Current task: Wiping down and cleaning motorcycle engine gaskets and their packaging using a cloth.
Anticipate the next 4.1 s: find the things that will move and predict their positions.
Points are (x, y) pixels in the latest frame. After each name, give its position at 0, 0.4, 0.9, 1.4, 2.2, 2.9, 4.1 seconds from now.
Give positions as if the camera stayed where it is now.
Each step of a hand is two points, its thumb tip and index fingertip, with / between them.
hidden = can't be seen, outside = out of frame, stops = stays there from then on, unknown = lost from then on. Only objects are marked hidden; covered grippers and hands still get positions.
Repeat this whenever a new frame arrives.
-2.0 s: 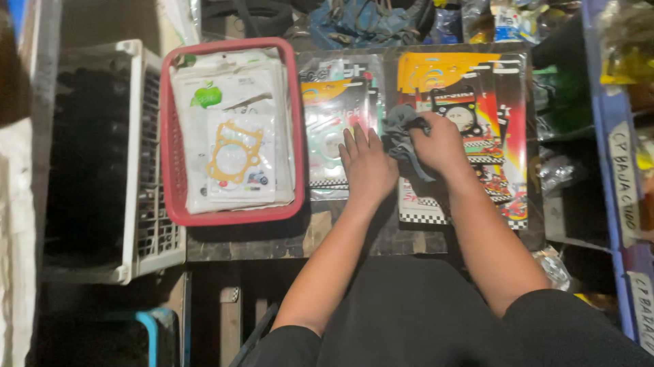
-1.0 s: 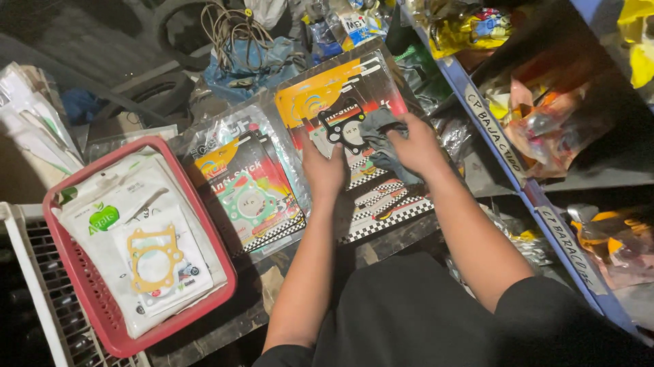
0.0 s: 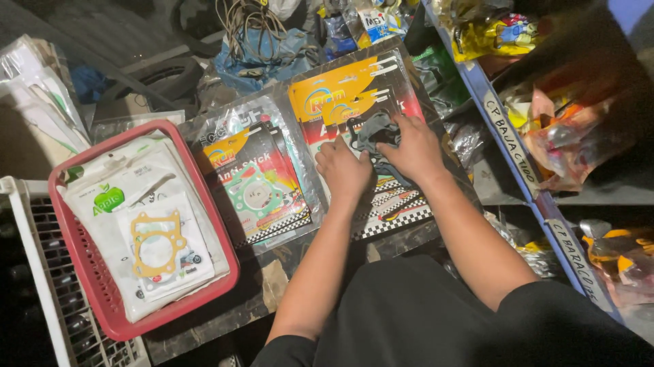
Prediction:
gray cleaning cloth: (378, 140) (386, 140) (356, 132) (360, 101) (343, 135) (354, 137) (348, 132)
black gasket in card-backed package: (369, 145) (370, 147) (371, 151) (372, 152) (367, 166) (367, 170) (365, 164)
left hand: (366, 155)/(341, 139) (367, 143)/(345, 130) (368, 159)/(359, 132) (364, 162)/(348, 123) (368, 158)/(359, 134) (361, 164)/(343, 122) (364, 162)/(346, 124)
right hand: (380, 149)/(395, 121) (384, 149)/(397, 125) (361, 155)/(359, 138) (374, 117)/(368, 93) (359, 153)/(355, 146) (355, 142)/(363, 135) (354, 144)/(356, 133)

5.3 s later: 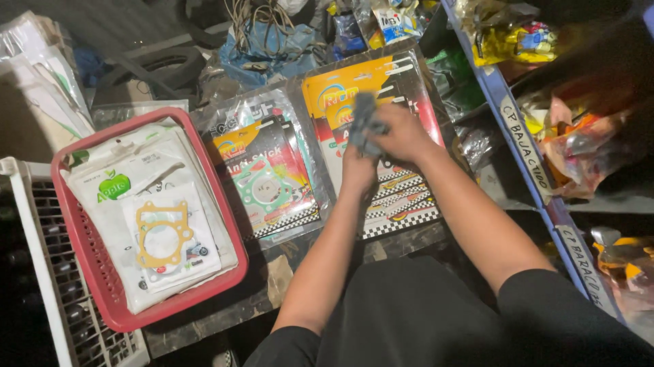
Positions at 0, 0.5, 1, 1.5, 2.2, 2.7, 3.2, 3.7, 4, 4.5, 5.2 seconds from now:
gray cleaning cloth: (365, 123) (391, 107) (388, 136) (370, 158) (384, 133) (383, 160) (400, 108) (365, 134) (374, 137) (396, 134) (409, 122)
black gasket in card-backed package: (387, 161) (387, 146) (380, 154) (387, 135) (383, 153) (385, 135) (390, 147) (386, 159) (386, 163) (387, 151) (391, 147)
left hand: (378, 150)/(358, 118) (379, 154)/(359, 121) (357, 139)/(359, 127) (359, 141)/(361, 132) (358, 140)/(359, 127) (359, 140)/(363, 126) (361, 141)/(366, 126) (365, 142)/(369, 125) (363, 144)/(364, 129) (370, 143)/(352, 128) (367, 141)/(352, 123)
right hand: (368, 138)/(372, 128) (388, 126)/(397, 118) (394, 150)/(395, 132) (376, 177)/(372, 158) (390, 155)/(390, 134) (389, 171)/(388, 157) (401, 127)/(404, 107) (372, 147)/(368, 131) (378, 158)/(379, 139) (403, 146)/(406, 133) (411, 136)/(417, 125)

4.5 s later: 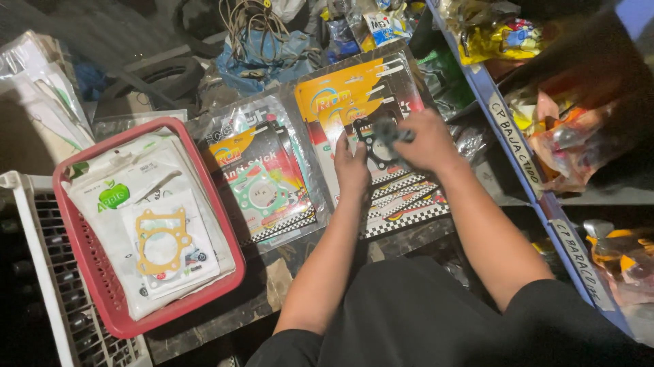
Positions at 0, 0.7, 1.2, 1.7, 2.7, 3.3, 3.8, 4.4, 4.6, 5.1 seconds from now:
gray cleaning cloth: (389, 135) (401, 122) (370, 134) (394, 105) (371, 125) (368, 126) (390, 96) (390, 109) (387, 113) (368, 136)
right hand: (397, 146)/(399, 133) (404, 136)/(410, 125) (375, 153)/(375, 132) (391, 122)/(399, 105) (374, 138)/(379, 120) (376, 148)/(372, 125) (384, 119)/(388, 103) (393, 132)/(392, 113) (392, 137)/(387, 121) (381, 159)/(372, 142)

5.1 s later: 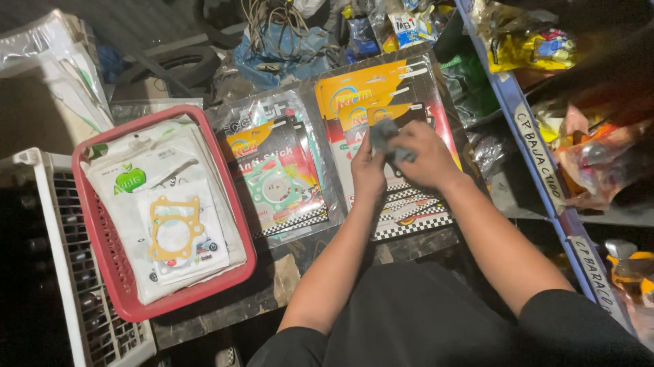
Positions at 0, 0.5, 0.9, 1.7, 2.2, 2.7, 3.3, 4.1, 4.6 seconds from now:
gray cleaning cloth: (387, 140) (417, 101) (381, 135) (441, 116) (418, 130) (402, 129) (377, 153) (414, 127) (386, 145)
black gasket in card-backed package: (396, 166) (403, 153) (397, 166) (405, 148) (399, 152) (383, 149) (394, 161) (399, 155) (396, 154)
left hand: (384, 149)/(371, 125) (384, 148)/(372, 127) (383, 151)/(378, 132) (385, 143)/(365, 125) (381, 135)/(411, 127) (349, 136)/(388, 122) (352, 136)/(391, 128) (372, 144)/(398, 135) (366, 142)/(393, 135)
right hand: (398, 163)/(391, 146) (410, 123)/(418, 108) (396, 157)/(383, 140) (423, 122)/(441, 115) (407, 138)/(411, 124) (394, 146)/(407, 123) (385, 172)/(369, 148) (414, 145)/(410, 126) (391, 167)/(384, 149)

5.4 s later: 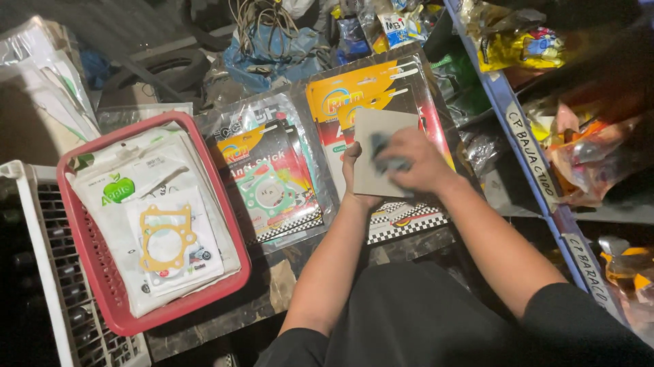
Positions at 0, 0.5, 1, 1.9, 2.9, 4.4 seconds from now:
gray cleaning cloth: (388, 157) (406, 131) (365, 148) (399, 124) (403, 134) (421, 125)
black gasket in card-backed package: (381, 153) (386, 151) (384, 149) (386, 150) (384, 146) (401, 148)
left hand: (352, 146)/(379, 137) (357, 143)/(386, 137) (347, 143)/(372, 135) (354, 137)/(385, 132) (352, 133)/(384, 131) (385, 143)/(384, 133)
right hand: (387, 175)/(381, 158) (401, 131)/(407, 113) (369, 178)/(357, 147) (398, 135)/(400, 111) (404, 146)/(403, 120) (420, 140)/(419, 113)

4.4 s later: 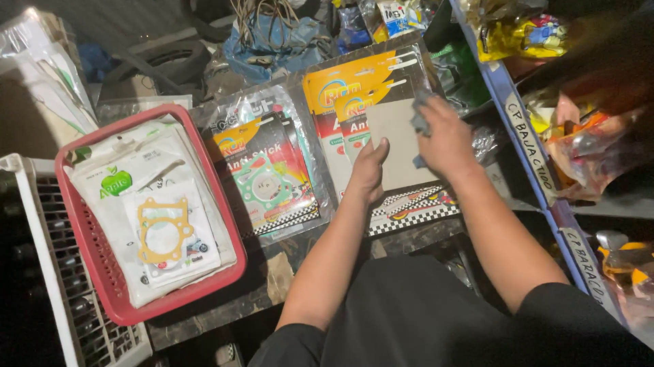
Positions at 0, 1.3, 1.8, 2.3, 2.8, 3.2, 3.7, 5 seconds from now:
gray cleaning cloth: (421, 120) (388, 120) (389, 146) (408, 162) (448, 128) (425, 145) (413, 141) (284, 157)
black gasket in card-backed package: (401, 144) (387, 149) (387, 143) (389, 144) (402, 132) (400, 124) (374, 147) (262, 185)
left hand: (384, 138)/(384, 128) (371, 146)/(353, 123) (366, 147)/(352, 124) (367, 144)/(351, 119) (381, 137)/(357, 120) (420, 137)/(393, 117) (342, 153)/(343, 134) (259, 205)/(229, 196)
right hand: (419, 136)/(419, 108) (393, 140)/(383, 117) (397, 155)/(380, 143) (420, 165)/(405, 160) (432, 128)/(437, 119) (403, 141)/(407, 138) (400, 137)/(408, 127) (277, 160)/(279, 147)

